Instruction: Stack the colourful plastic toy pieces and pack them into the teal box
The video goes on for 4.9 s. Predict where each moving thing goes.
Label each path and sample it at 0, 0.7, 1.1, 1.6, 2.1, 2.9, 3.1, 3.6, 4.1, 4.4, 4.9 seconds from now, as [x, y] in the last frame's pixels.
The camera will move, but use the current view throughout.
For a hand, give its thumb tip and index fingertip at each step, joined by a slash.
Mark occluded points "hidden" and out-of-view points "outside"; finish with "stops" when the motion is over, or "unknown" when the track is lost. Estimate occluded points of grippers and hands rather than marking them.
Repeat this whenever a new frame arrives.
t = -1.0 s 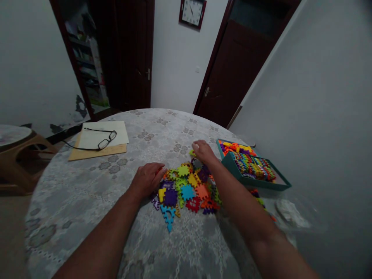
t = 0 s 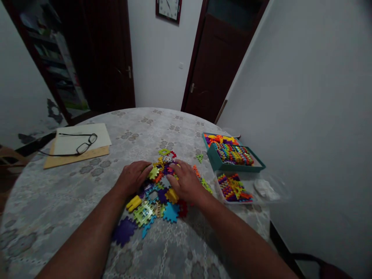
pile of colourful toy pieces: [160, 190] [173, 183] [175, 178] [178, 173] stops
yellow connector piece: [134, 204] [134, 204] [134, 204] [134, 204] [143, 198] [158, 190] [193, 152] [221, 138] hidden hidden hidden
solid purple square piece: [124, 231] [132, 222] [149, 210] [163, 187] [163, 187] [165, 186] [165, 186] [165, 186] [165, 188] [168, 184] [168, 183]
left hand: [151, 168]/[153, 167] [148, 166]/[150, 168] [148, 165]/[150, 169] [145, 164]/[149, 168] [134, 157]/[145, 163] [142, 167]/[145, 165] [142, 170]/[145, 165] [141, 164]/[145, 165] [141, 161]/[146, 166] stops
right hand: [166, 179]/[168, 167] [130, 257]/[128, 236] [156, 212]/[152, 211] [166, 194]/[160, 192] [141, 205]/[138, 206] [156, 196]/[150, 184] [192, 156]/[186, 148] [216, 138]/[212, 136] [159, 210]/[157, 197] [168, 199]/[163, 194] [164, 198]/[160, 191]

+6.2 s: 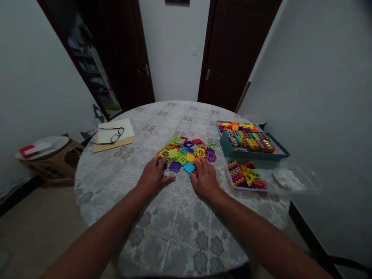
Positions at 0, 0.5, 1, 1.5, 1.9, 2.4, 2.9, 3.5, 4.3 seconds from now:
purple triangular piece: hidden hidden [173, 175] [174, 175] [174, 175] [174, 175] [181, 176] [184, 176] [184, 183]
orange triangular piece: [210, 183] [210, 183] [210, 183] [210, 183] [210, 183] [210, 183] [198, 168] [192, 170] [184, 178]
left hand: [173, 176]/[168, 158] [184, 167]/[179, 156] [170, 170]/[171, 163] [171, 173]/[172, 163] [172, 172]/[173, 161] [170, 178]/[169, 176] [176, 180]/[179, 175] [180, 179]/[183, 177] [183, 180]/[179, 181]
right hand: [193, 174]/[194, 162] [196, 159]/[191, 155] [198, 168]/[196, 168] [192, 179]/[191, 176] [192, 175]/[191, 173] [185, 188]/[186, 186] [203, 169]/[203, 167] [197, 168]/[194, 168] [190, 180]/[186, 176]

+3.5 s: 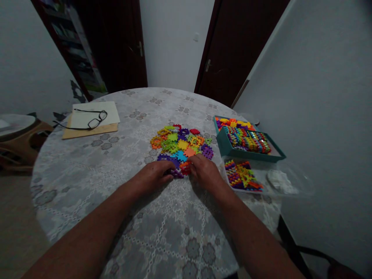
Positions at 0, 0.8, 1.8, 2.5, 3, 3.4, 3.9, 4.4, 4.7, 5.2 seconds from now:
purple triangular piece: [177, 174] [176, 182] [181, 183] [179, 181] [182, 184] [182, 185] [183, 185] [180, 185] [182, 188] [183, 189]
orange triangular piece: [186, 167] [177, 177] [181, 179] [179, 177] [181, 181] [182, 182] [181, 182] [180, 182] [182, 185] [182, 185]
dark purple triangular piece: [201, 168] [201, 168] [193, 170] [179, 174] [182, 179] [182, 180] [181, 180] [181, 182] stops
green triangular piece: [200, 158] [200, 158] [200, 158] [200, 158] [200, 162] [199, 164] [188, 180] [187, 180] [187, 178] [185, 181]
left hand: [172, 177]/[175, 175] [175, 179]/[171, 179] [176, 181]/[179, 179] [176, 181]/[182, 172] [178, 181]/[181, 181] [177, 186]/[180, 183] [178, 186]/[184, 175] [178, 185]/[181, 183] [177, 187]/[181, 182] [177, 188]/[183, 181]
right hand: [191, 166]/[188, 165] [184, 179]/[179, 174] [199, 172]/[196, 174] [185, 178]/[184, 182] [195, 164]/[192, 163] [200, 167]/[203, 166] [191, 184]/[193, 186] [183, 189]/[187, 184] [187, 181]/[188, 183] [189, 182]/[187, 185]

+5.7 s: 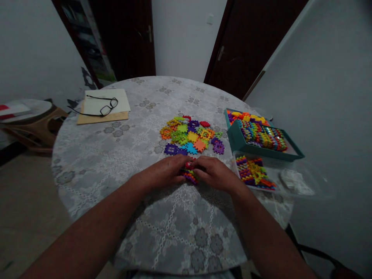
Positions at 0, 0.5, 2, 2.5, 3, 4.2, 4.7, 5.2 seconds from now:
purple triangular piece: [191, 181] [192, 180] [253, 166] hidden hidden hidden hidden hidden
green triangular piece: [192, 173] [193, 173] [258, 176] hidden hidden hidden hidden hidden
purple square window piece: [171, 150] [171, 150] [173, 148] [170, 148] [174, 150] [177, 160] [175, 157] [182, 156]
solid purple square piece: [182, 152] [182, 152] [182, 152] [182, 152] [182, 152] [180, 163] [176, 161] [184, 159]
left hand: [186, 179]/[196, 165] [186, 180]/[200, 163] [175, 148]/[175, 144] [172, 149]/[174, 143] [175, 155]/[176, 146] [174, 168]/[185, 153] [176, 157]/[180, 156] [178, 161]/[184, 162]
right hand: [194, 171]/[188, 171] [197, 173]/[191, 174] [257, 159]/[255, 158] [261, 156]/[259, 154] [190, 164]/[194, 162] [188, 166]/[187, 159] [190, 165]/[187, 163] [189, 165]/[185, 164]

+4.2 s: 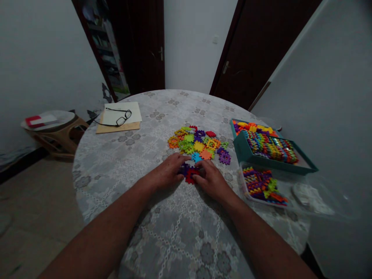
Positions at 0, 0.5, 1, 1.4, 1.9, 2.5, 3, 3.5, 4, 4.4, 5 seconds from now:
purple square window piece: [184, 168] [182, 165] [189, 165] [193, 167] [193, 171] [194, 171] [193, 171] [193, 171] [193, 172] [194, 171] [192, 174]
solid purple square piece: [187, 171] [183, 169] [190, 168] [193, 168] [193, 172] [194, 173] [194, 172] [193, 173] [193, 174] [193, 173] [192, 176]
orange square piece: [206, 155] [206, 155] [206, 155] [206, 155] [206, 155] [206, 154] [196, 167] [194, 168] [194, 169] [194, 169] [193, 172]
blue square piece: [196, 157] [196, 157] [196, 157] [196, 157] [196, 157] [196, 157] [196, 157] [196, 157] [198, 160] [198, 162] [204, 159]
left hand: [181, 176]/[192, 162] [183, 165]/[187, 165] [185, 169]/[191, 171] [190, 176]/[200, 170] [189, 175]/[193, 175] [190, 176]/[194, 171] [192, 176]/[194, 162] [191, 176]/[195, 169] [193, 176]/[193, 173] [193, 176]/[194, 173] [195, 181]/[192, 178]
right hand: [195, 175]/[193, 168] [197, 174]/[193, 172] [196, 174]/[192, 173] [197, 173]/[193, 164] [212, 162]/[207, 151] [210, 157]/[208, 155] [200, 169]/[195, 165] [205, 163]/[199, 160] [203, 170]/[202, 166] [201, 166]/[200, 163] [210, 158]/[208, 165]

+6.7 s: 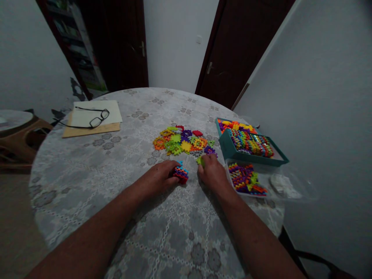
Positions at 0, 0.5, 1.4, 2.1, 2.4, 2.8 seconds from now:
red square window piece: [182, 180] [182, 179] [180, 178] [179, 179] [217, 162] [259, 151]
purple square window piece: [181, 176] [182, 175] [181, 175] [179, 176] [216, 159] hidden
solid purple square piece: [181, 177] [182, 176] [180, 177] [179, 177] [216, 160] hidden
orange square piece: [181, 174] [182, 172] [181, 173] [179, 174] [216, 156] hidden
blue square piece: [181, 170] [182, 170] [181, 171] [180, 172] [217, 154] hidden
green square piece: [201, 160] [182, 167] [184, 169] [182, 170] [220, 151] hidden
right hand: [202, 165]/[201, 161] [188, 168]/[183, 173] [180, 181]/[183, 175] [181, 183]/[182, 179] [221, 165]/[217, 159] [265, 153]/[260, 146]

